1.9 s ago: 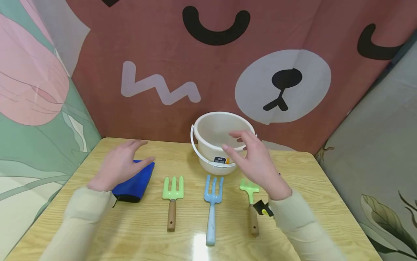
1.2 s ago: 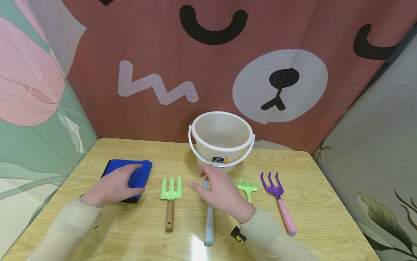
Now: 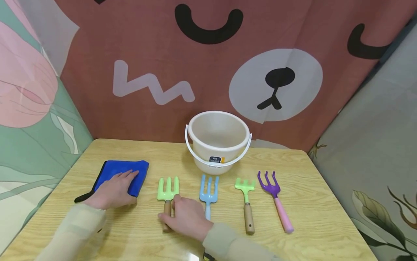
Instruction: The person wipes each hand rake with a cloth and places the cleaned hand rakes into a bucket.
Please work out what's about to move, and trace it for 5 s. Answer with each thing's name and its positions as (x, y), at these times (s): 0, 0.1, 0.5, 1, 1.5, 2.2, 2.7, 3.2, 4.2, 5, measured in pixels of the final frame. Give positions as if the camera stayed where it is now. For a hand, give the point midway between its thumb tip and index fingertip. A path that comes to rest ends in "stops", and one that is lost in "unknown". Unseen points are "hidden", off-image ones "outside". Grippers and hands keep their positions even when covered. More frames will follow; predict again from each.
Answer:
blue cloth with black trim: (122, 175) (122, 175) (122, 175) (122, 175) (122, 175) (125, 174) (128, 164) (139, 156) (171, 142) (185, 141)
wide green hand fork with wooden handle: (168, 202) (168, 202) (168, 200) (166, 194) (173, 183) (179, 173) (182, 168) (184, 168) (185, 163) (197, 155)
left hand: (138, 186) (137, 186) (135, 186) (136, 185) (137, 184) (135, 185) (130, 168) (128, 150) (163, 148) (192, 162)
right hand: (168, 215) (167, 216) (173, 213) (176, 201) (177, 188) (183, 178) (186, 174) (187, 174) (187, 171) (196, 160)

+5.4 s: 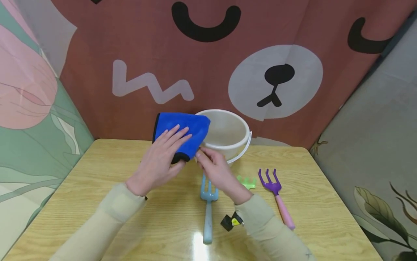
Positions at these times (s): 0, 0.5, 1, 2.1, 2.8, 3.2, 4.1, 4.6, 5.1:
blue cloth with black trim: (181, 133) (173, 126) (173, 125) (183, 137) (184, 134) (176, 128) (168, 126) (156, 126) (163, 136)
left hand: (190, 147) (176, 133) (177, 132) (196, 151) (197, 148) (188, 139) (168, 127) (146, 119) (147, 125)
right hand: (198, 158) (195, 161) (193, 158) (194, 149) (195, 150) (193, 153) stops

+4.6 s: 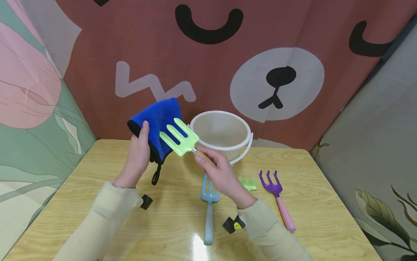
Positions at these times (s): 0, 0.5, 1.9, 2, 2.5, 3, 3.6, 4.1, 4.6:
blue cloth with black trim: (158, 127) (166, 137) (164, 137) (161, 135) (151, 130) (162, 134) (174, 136) (182, 140) (183, 141)
left hand: (148, 120) (149, 126) (148, 130) (145, 129) (135, 124) (146, 127) (162, 130) (171, 136) (176, 138)
right hand: (196, 155) (195, 155) (199, 164) (199, 164) (197, 165) (197, 161) (199, 157) (197, 154) (197, 154)

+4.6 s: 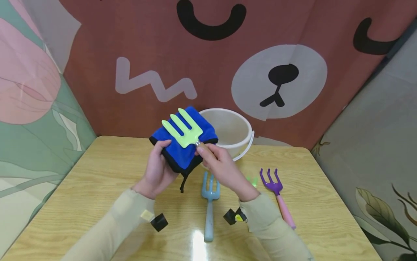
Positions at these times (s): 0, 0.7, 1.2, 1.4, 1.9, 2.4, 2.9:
blue cloth with black trim: (184, 139) (175, 129) (165, 120) (158, 117) (137, 113) (135, 117) (135, 123)
wide green hand fork with wooden handle: (197, 143) (198, 144) (196, 148) (197, 149) (218, 137) (236, 117) (238, 117)
left hand: (177, 135) (163, 123) (152, 116) (145, 112) (123, 110) (121, 114) (120, 118)
right hand: (199, 152) (200, 154) (199, 156) (200, 157) (225, 144) (244, 122) (241, 117)

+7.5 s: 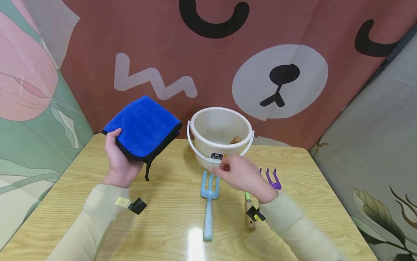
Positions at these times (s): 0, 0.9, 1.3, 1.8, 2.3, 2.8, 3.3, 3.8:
blue cloth with black trim: (143, 128) (144, 128) (143, 128) (143, 129) (144, 129) (143, 129) (138, 127) (137, 122)
light blue hand rake: (209, 203) (209, 203) (209, 203) (212, 202) (210, 198) (207, 187) (205, 177) (206, 167)
right hand: (218, 175) (210, 213) (212, 213) (215, 211) (212, 203) (208, 190) (207, 181) (206, 171)

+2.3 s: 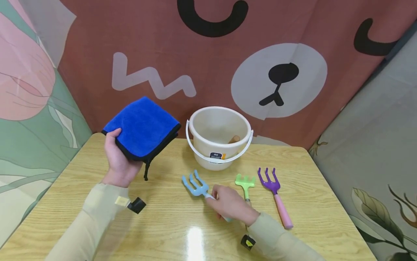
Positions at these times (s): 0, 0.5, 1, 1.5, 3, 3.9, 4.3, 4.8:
blue cloth with black trim: (142, 128) (141, 128) (137, 127) (135, 121) (188, 135) (184, 129) (183, 129) (177, 125)
light blue hand rake: (208, 197) (206, 187) (204, 177) (204, 166) (205, 153) (200, 152) (200, 154) (196, 161)
left hand: (128, 123) (127, 122) (124, 122) (127, 120) (192, 147) (187, 140) (188, 140) (181, 131)
right hand: (211, 202) (207, 190) (206, 181) (205, 170) (202, 153) (200, 157) (200, 158) (197, 166)

